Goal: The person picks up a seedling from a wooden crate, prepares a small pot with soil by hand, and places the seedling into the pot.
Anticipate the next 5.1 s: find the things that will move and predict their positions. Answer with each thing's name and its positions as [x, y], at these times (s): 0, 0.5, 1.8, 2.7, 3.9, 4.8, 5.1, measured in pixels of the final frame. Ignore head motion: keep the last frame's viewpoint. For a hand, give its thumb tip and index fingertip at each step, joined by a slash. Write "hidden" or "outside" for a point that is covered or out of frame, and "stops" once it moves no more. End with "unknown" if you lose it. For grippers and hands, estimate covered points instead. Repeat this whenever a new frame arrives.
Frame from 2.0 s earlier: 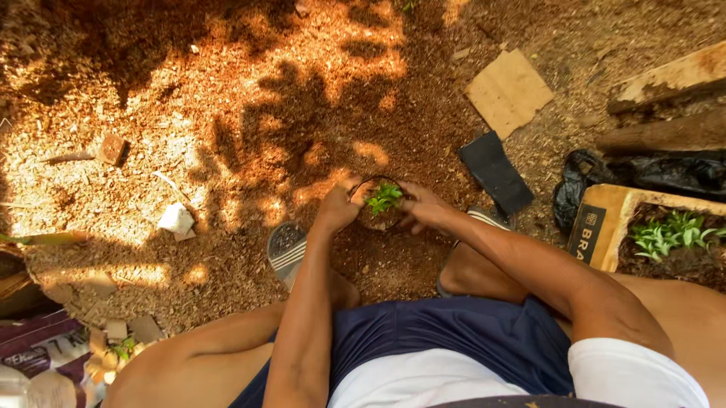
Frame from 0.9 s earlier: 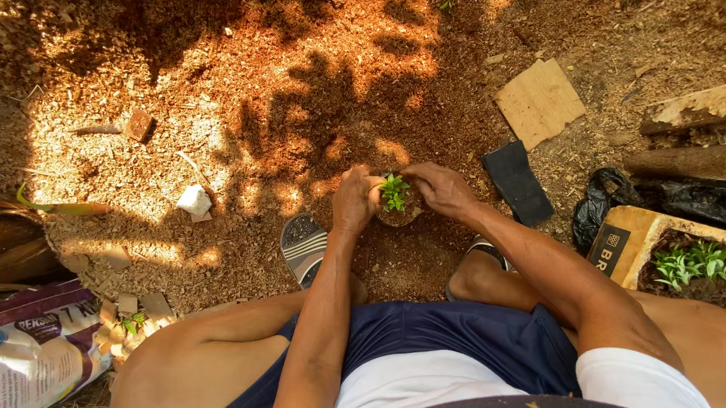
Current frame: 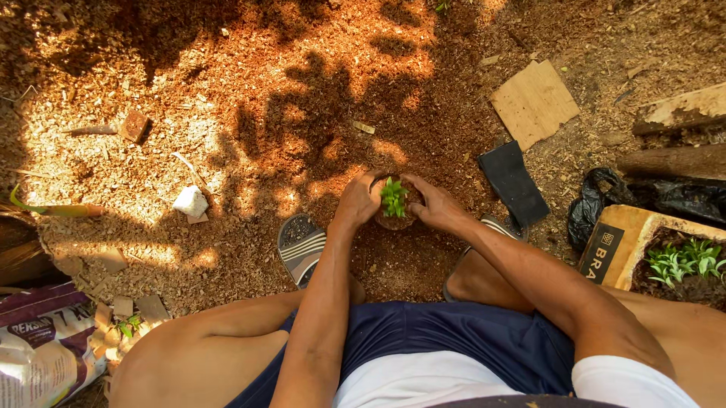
left hand: [384, 186]/[379, 174] [370, 191]/[373, 191] [371, 192]/[374, 183] [389, 227]/[393, 199] [390, 222]/[383, 192] [377, 221]/[372, 196] [381, 194]/[375, 181]
right hand: [411, 207]/[405, 180] [410, 200]/[387, 187] [416, 198]/[384, 187] [428, 194]/[416, 188] [422, 210]/[414, 190] [412, 193]/[391, 177] [412, 199]/[403, 181]

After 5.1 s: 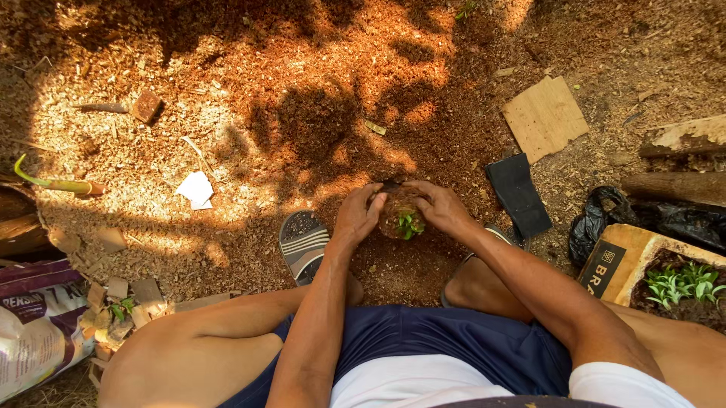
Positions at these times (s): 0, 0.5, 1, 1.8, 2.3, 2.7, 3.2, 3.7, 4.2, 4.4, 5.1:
small black pot with soil and green seedling: [400, 213] [401, 217] [399, 215] [400, 215] [396, 222] [409, 222] [412, 217] [416, 224] [403, 214] [406, 219] [406, 219]
left hand: [384, 197]/[379, 183] [385, 204]/[382, 189] [381, 205]/[381, 186] [383, 207]/[379, 187] [379, 205]/[381, 187] [404, 238]/[406, 197] [415, 228]/[414, 202] [410, 234]/[417, 198] [382, 212]/[381, 190] [391, 230]/[403, 191] [398, 232]/[408, 209]
right hand: [414, 204]/[406, 185] [397, 187]/[384, 175] [422, 193]/[404, 175] [436, 196]/[413, 188] [417, 207]/[387, 203] [384, 186]/[363, 178] [438, 200]/[425, 193] [428, 237]/[426, 189] [424, 211]/[414, 178] [448, 235]/[433, 194] [435, 234]/[440, 192]

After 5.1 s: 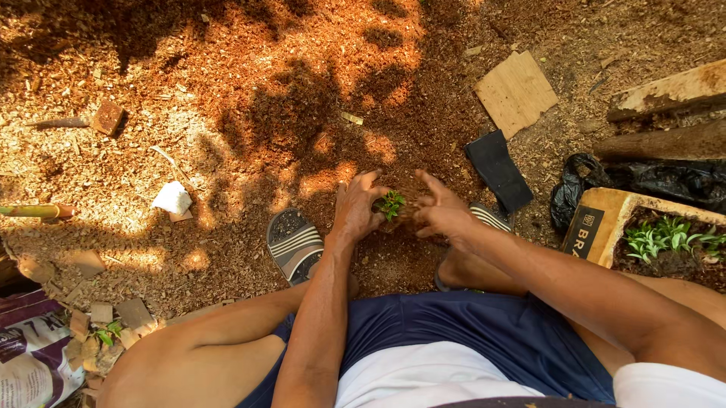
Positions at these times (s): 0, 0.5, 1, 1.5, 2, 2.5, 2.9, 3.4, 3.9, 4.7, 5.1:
left hand: [383, 221]/[391, 197] [384, 219]/[387, 186] [373, 211]/[367, 190] [370, 203]/[360, 191] [377, 212]/[380, 184] [363, 197]/[361, 168] [359, 189]/[352, 178] [365, 190]/[366, 172] [363, 185]/[357, 174] [363, 186]/[362, 177] [360, 189]/[354, 181]
right hand: [419, 218]/[420, 177] [405, 217]/[402, 180] [400, 196]/[392, 188] [401, 202]/[380, 178] [417, 214]/[407, 202] [395, 189]/[372, 168] [399, 188]/[382, 169] [440, 170]/[424, 160] [399, 180]/[373, 161] [397, 183]/[383, 183] [404, 185]/[389, 172]

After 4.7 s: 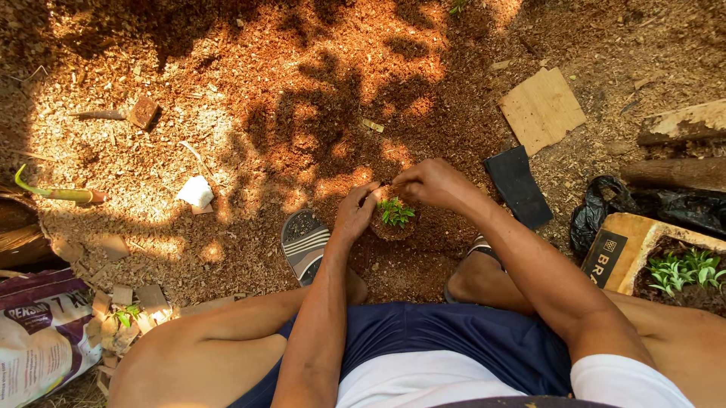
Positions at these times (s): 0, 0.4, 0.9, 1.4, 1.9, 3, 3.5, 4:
left hand: [378, 193]/[378, 184] [374, 196]/[370, 187] [383, 200]/[383, 183] [382, 199]/[376, 184] [391, 185]/[394, 177] [384, 194]/[386, 183] [386, 191]/[377, 185] [389, 196]/[383, 186]
right hand: [412, 193]/[398, 191] [419, 195]/[405, 181] [434, 218]/[427, 213] [389, 163]/[362, 163] [429, 203]/[418, 180] [435, 215]/[424, 209] [421, 199]/[402, 187] [442, 214]/[425, 202]

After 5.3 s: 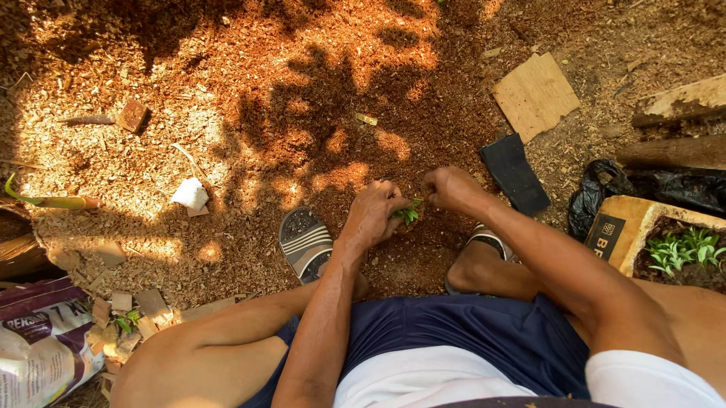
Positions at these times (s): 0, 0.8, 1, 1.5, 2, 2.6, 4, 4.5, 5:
small black pot with soil and green seedling: [403, 213] [396, 202] [394, 202] [391, 202] [391, 203] [400, 209] [404, 211] [405, 218] [400, 208]
left hand: [401, 222]/[411, 205] [371, 185]/[362, 185] [371, 184]/[361, 189] [378, 181]/[367, 178] [379, 184]/[370, 180] [385, 188]/[371, 194] [387, 188]/[388, 193] [390, 195]/[384, 191] [381, 187]/[380, 195]
right hand: [429, 196]/[423, 193] [419, 203]/[409, 172] [411, 210]/[408, 178] [404, 199]/[400, 176] [402, 196]/[403, 176] [403, 189]/[408, 169] [409, 193]/[415, 179] [406, 195]/[408, 184] [401, 187]/[401, 171]

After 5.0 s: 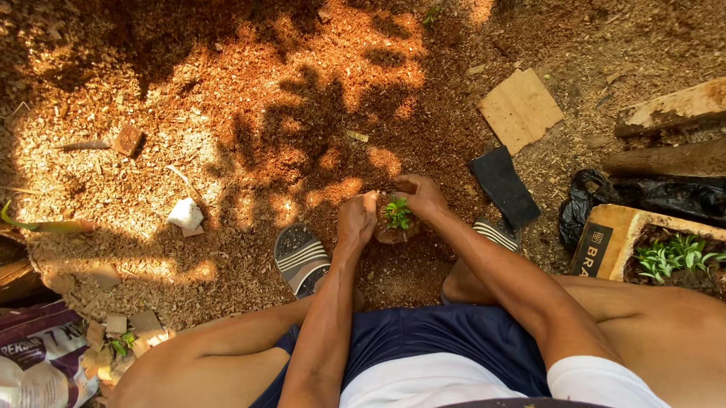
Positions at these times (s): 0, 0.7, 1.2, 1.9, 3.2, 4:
small black pot with soil and green seedling: [395, 216] [398, 211] [397, 213] [399, 220] [405, 206] [405, 203]
left hand: [376, 196]/[375, 204] [376, 192]/[374, 188] [380, 195]/[380, 191] [384, 200]/[376, 201] [367, 191]/[363, 194] [383, 187]/[381, 186]
right hand: [394, 196]/[395, 180] [399, 192]/[406, 177] [396, 196]/[400, 179] [393, 199]/[395, 179] [430, 160]/[405, 168] [426, 176]/[411, 174]

